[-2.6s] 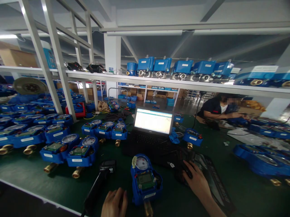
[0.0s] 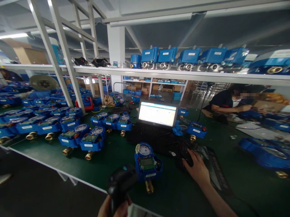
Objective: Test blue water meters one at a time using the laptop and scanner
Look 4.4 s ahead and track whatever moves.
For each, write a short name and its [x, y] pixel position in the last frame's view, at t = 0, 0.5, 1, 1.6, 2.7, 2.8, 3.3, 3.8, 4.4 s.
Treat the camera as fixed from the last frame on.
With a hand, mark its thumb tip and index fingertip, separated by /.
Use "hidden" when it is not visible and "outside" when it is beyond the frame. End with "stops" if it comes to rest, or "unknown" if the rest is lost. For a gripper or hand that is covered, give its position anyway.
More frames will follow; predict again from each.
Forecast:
black handheld barcode scanner: hidden hidden [107, 169] [111, 158] [109, 164] stops

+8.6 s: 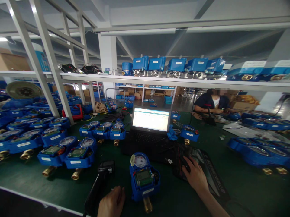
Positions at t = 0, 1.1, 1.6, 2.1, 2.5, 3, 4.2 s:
black handheld barcode scanner: [100, 181] [104, 198] [104, 194] [104, 190] [106, 179] [106, 176] [102, 184]
left hand: [123, 190]/[120, 199] [110, 204]/[108, 203] unknown

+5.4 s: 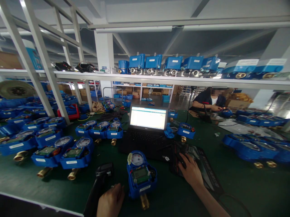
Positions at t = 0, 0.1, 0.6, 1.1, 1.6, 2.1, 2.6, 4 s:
left hand: [121, 188]/[121, 195] [121, 188]/[121, 196] [121, 188]/[120, 196] [121, 188]/[120, 195] [121, 188]/[120, 195] [121, 188]/[120, 196] [120, 188]/[121, 195] [127, 177]/[124, 174]

